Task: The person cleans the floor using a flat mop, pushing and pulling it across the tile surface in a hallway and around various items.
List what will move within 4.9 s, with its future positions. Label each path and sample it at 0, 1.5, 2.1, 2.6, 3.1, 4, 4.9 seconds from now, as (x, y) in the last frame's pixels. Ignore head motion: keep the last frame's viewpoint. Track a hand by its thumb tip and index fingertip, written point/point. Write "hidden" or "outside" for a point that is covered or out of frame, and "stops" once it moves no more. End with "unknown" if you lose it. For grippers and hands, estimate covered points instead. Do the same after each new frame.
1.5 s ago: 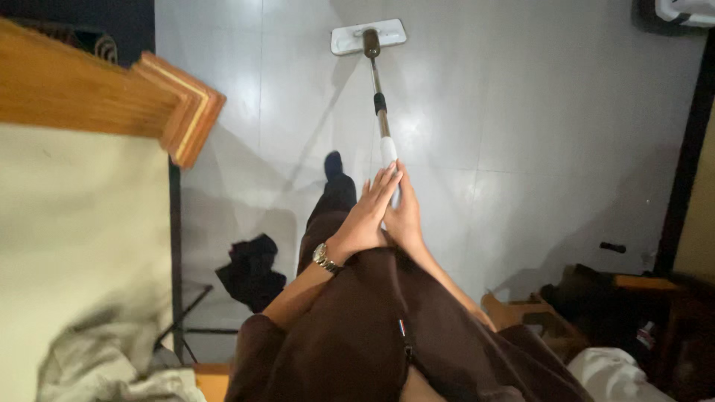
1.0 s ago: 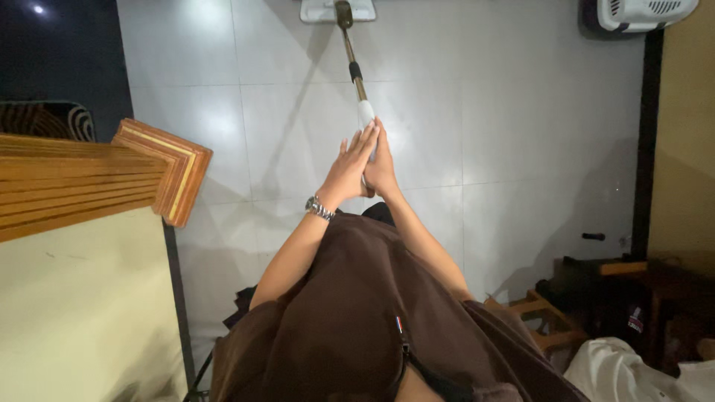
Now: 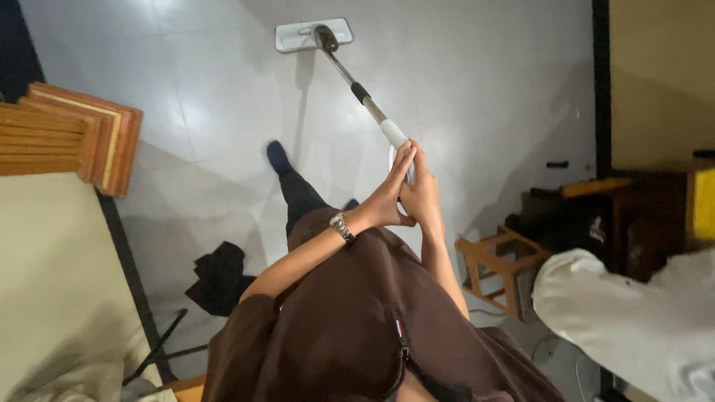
flat mop with white head and metal pole: (360, 92) outside outside (466, 60) (475, 66) outside outside
left hand: (416, 223)/(411, 146) (415, 43)/outside (451, 64)/outside (484, 192)/(501, 115) (486, 197)/(494, 121) outside (631, 108)/(635, 29)
right hand: (401, 174)/(411, 135) outside (428, 15)/outside (476, 151)/(493, 115) (467, 158)/(487, 120) outside (605, 73)/(621, 36)

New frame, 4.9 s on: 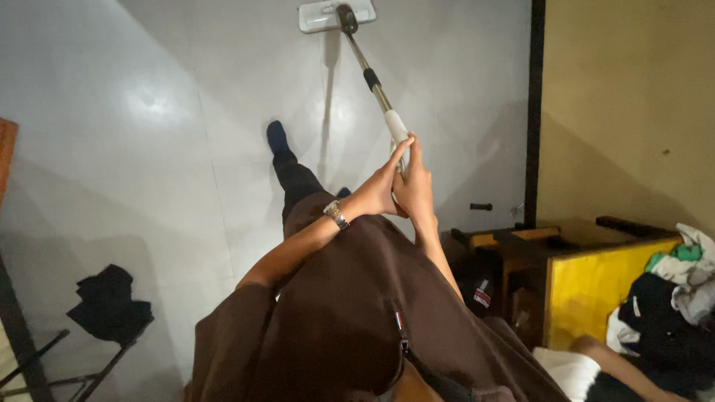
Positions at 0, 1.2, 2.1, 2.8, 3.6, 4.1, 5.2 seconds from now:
flat mop with white head and metal pole: (371, 78) outside outside (495, 82) outside outside (389, 56)
left hand: (414, 216)/(409, 135) (435, 120)/(441, 25) (484, 106)/(486, 12) (498, 223)/(513, 141) (524, 88)/outside (534, 69)/outside (332, 191)/(372, 119)
right hand: (398, 171)/(415, 134) (423, 74)/(442, 33) (472, 56)/(490, 13) (493, 174)/(517, 139) (515, 37)/outside (530, 21)/outside (345, 147)/(379, 124)

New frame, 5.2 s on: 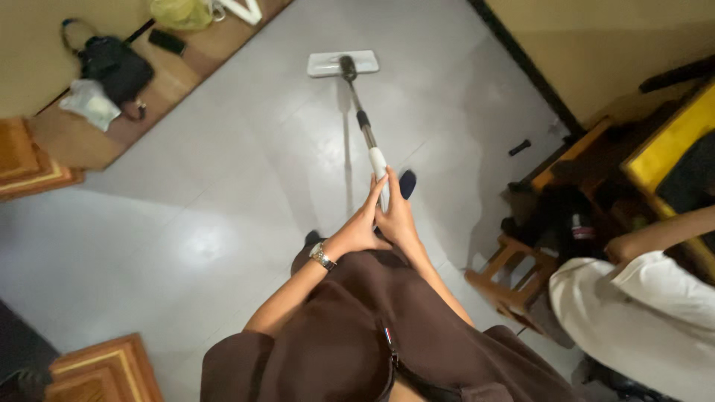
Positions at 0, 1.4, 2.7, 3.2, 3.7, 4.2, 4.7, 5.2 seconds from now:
flat mop with white head and metal pole: (362, 118) (410, 91) outside outside outside (366, 3) (411, 54) (340, 119)
left hand: (392, 249)/(382, 173) (474, 203)/(448, 133) (520, 15)/outside (634, 8)/outside (555, 26)/(480, 2) (475, 45)/(407, 31) (551, 7)/(463, 29) (453, 51)/(386, 84)
right hand: (376, 206)/(389, 169) (438, 166)/(450, 131) (472, 3)/outside (570, 11)/outside (501, 28)/outside (430, 44)/(406, 29) (495, 35)/(450, 31) (418, 84)/(375, 87)

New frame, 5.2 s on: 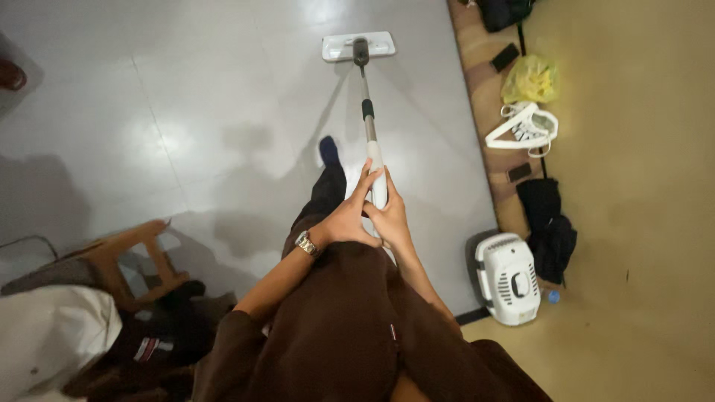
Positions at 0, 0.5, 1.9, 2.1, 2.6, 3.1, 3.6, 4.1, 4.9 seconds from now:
flat mop with white head and metal pole: (368, 109) outside outside outside outside outside (475, 32) outside outside
left hand: (380, 243)/(379, 166) (406, 101)/(404, 16) outside outside (474, 32)/outside (512, 134)/(537, 59) (524, 161)/(545, 108) (506, 37)/outside outside
right hand: (366, 204)/(382, 167) (385, 70)/(402, 35) outside outside (448, 3)/outside (488, 113)/(491, 67) (506, 142)/(504, 96) (478, 24)/outside outside

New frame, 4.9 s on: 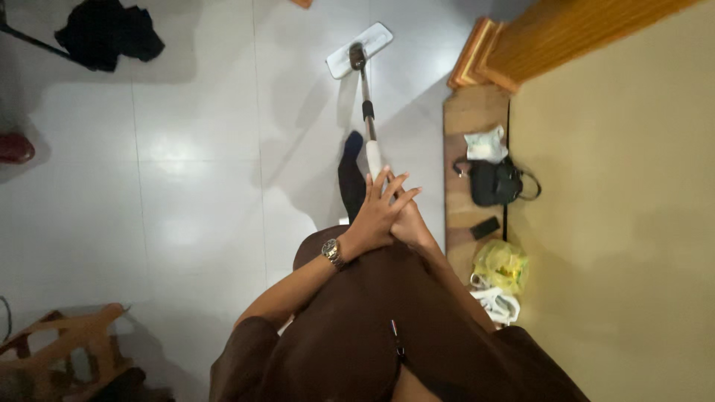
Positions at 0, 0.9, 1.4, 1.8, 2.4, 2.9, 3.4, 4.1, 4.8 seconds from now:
flat mop with white head and metal pole: (368, 109) outside (338, 28) (329, 137) (315, 272) (308, 266) (330, 168) (377, 40) outside
left hand: (394, 232)/(419, 191) (405, 70)/(399, 13) (376, 162)/(383, 118) (330, 276)/(356, 250) outside/(323, 396) outside/(310, 344) (300, 301)/(334, 241) (345, 171)/(372, 105) (466, 37)/outside
right hand: (383, 218)/(386, 177) (370, 55)/(362, 13) (353, 136)/(356, 98) (328, 239)/(332, 209) (290, 373)/(328, 351) (274, 351)/(314, 326) (298, 251)/(339, 228) (338, 128)/(375, 103) (450, 8)/outside

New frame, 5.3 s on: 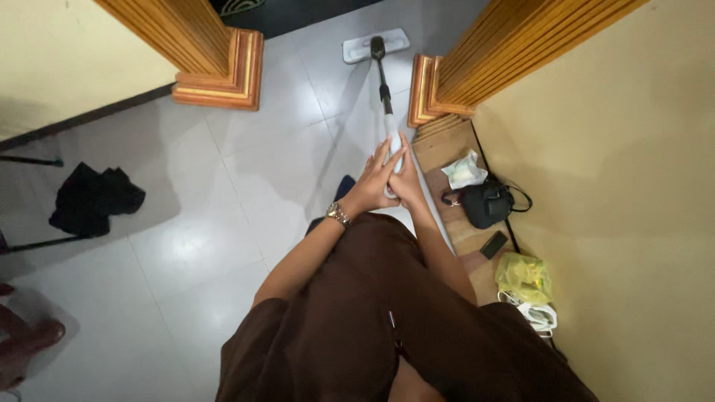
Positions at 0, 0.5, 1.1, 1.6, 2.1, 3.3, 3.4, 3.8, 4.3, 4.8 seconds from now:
flat mop with white head and metal pole: (384, 93) (387, 221) (450, 328) (462, 329) (433, 274) (378, 71) (376, 70) (386, 105) (409, 212) (455, 299)
left hand: (402, 205)/(404, 148) (418, 327)/(422, 291) outside outside/(533, 396) (490, 378)/(497, 333) (439, 166)/(423, 114) (432, 166)/(418, 114) (444, 194)/(430, 146) (461, 311)/(440, 261) (516, 387)/(502, 342)
right hand: (383, 166)/(400, 129) (399, 303)/(416, 259) outside/(498, 360) (495, 401)/(503, 361) (460, 346)/(473, 309) (399, 142)/(409, 107) (397, 141)/(405, 104) (408, 169)/(416, 134) (431, 281)/(438, 247) (487, 354)/(493, 325)

